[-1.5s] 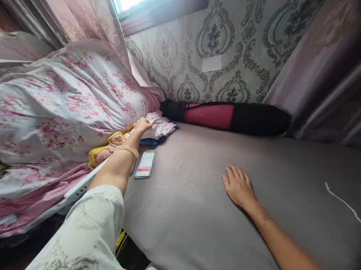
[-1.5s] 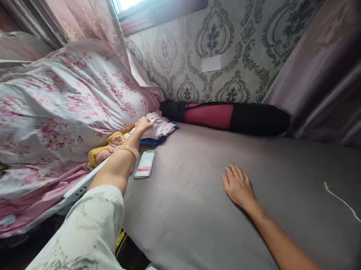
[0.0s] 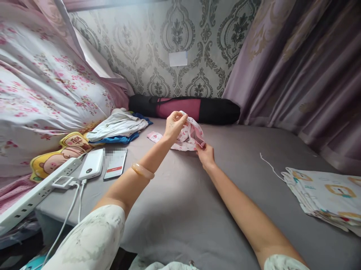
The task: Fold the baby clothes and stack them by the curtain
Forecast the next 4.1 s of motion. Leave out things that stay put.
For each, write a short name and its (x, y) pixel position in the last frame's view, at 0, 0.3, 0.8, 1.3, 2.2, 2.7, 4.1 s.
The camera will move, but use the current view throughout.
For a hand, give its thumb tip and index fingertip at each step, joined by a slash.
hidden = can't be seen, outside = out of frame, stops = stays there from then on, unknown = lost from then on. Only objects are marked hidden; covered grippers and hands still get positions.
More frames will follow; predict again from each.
pink heart-print baby shirt: (186, 136) (189, 138) (209, 161) (205, 168) (205, 172) (202, 172) (203, 169)
left hand: (191, 114)/(184, 118) (180, 120)/(176, 123) (185, 123)/(181, 126) (185, 149)/(182, 150) (193, 152)/(193, 153) (193, 153)/(191, 153) (184, 147)/(181, 151)
right hand: (195, 142)/(196, 145) (208, 142)/(209, 139) (225, 136)/(217, 145) (217, 150)/(218, 149) (214, 152)/(213, 153) (210, 154)/(209, 154) (224, 159)/(227, 164)

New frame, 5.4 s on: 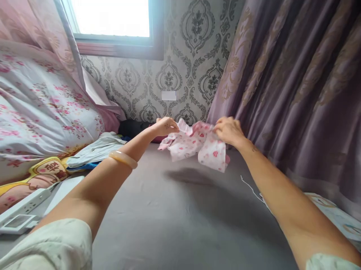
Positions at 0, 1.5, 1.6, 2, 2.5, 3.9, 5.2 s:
pink heart-print baby shirt: (195, 143) (194, 191) (191, 200) (185, 212) (183, 201) (183, 194) (185, 190)
left hand: (174, 121)/(175, 122) (166, 132)/(166, 134) (169, 146)/(167, 149) (171, 166)/(171, 168) (171, 162)/(171, 163) (180, 159)/(177, 158) (208, 172)/(209, 168)
right hand: (215, 122)/(216, 124) (232, 134)/(229, 139) unknown

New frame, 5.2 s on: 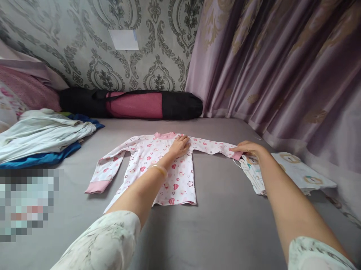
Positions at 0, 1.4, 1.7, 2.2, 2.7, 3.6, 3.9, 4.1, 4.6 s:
left hand: (189, 144)/(190, 139) (194, 148)/(191, 137) (197, 150)/(191, 137) (196, 149)/(190, 137) (150, 170)/(154, 158) (98, 179)/(90, 178) (101, 179)/(97, 179) (81, 168)/(84, 167) (84, 180)/(96, 175)
right hand: (228, 150)/(236, 150) (195, 143)/(196, 139) (211, 143)/(212, 139) (216, 142)/(221, 140) (165, 142)/(170, 135) (139, 141)/(145, 136) stops

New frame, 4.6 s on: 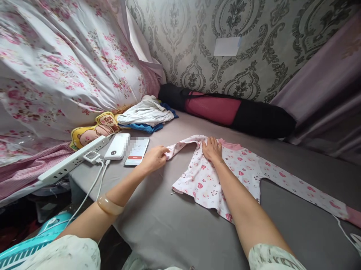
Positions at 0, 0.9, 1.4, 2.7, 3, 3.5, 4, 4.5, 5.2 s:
left hand: (164, 155)/(169, 155) (161, 124)/(160, 122) (163, 125)/(162, 120) (177, 132)/(176, 128) (179, 135)/(180, 132) (178, 132)/(177, 130) (183, 152)/(179, 152) (184, 194)/(181, 181) (181, 181)/(188, 169)

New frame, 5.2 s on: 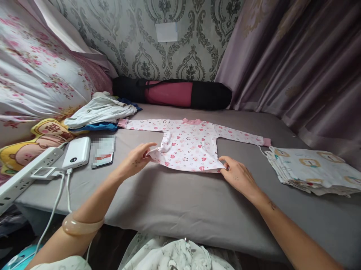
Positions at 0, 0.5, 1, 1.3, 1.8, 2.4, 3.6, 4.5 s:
left hand: (153, 157)/(159, 147) (149, 165)/(152, 165) (155, 160)/(150, 167) (153, 163)/(151, 162) (162, 145)/(158, 147) (166, 139)/(162, 139) (172, 152)/(172, 144) (209, 135)/(212, 134)
right hand: (225, 169)/(218, 161) (223, 173)/(218, 176) (216, 145)/(219, 152) (217, 147)/(218, 150) (201, 144)/(206, 137) (200, 145)/(206, 137) (195, 163)/(194, 156) (246, 134)/(243, 132)

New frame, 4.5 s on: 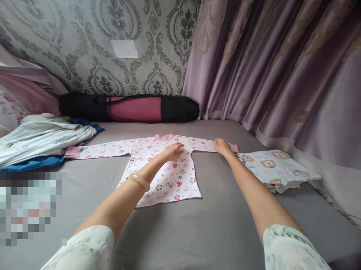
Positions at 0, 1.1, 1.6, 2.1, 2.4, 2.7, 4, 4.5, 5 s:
left hand: (183, 151)/(185, 148) (195, 150)/(191, 138) (194, 150)/(193, 137) (158, 140)/(157, 140) (149, 135)/(154, 139) unknown
right hand: (216, 143)/(213, 141) (229, 120)/(231, 122) (198, 115)/(198, 119) (177, 124)/(178, 126) (161, 132)/(159, 134) (166, 130)/(165, 133) (176, 139)/(182, 135) (178, 140)/(186, 137) (173, 140)/(181, 135)

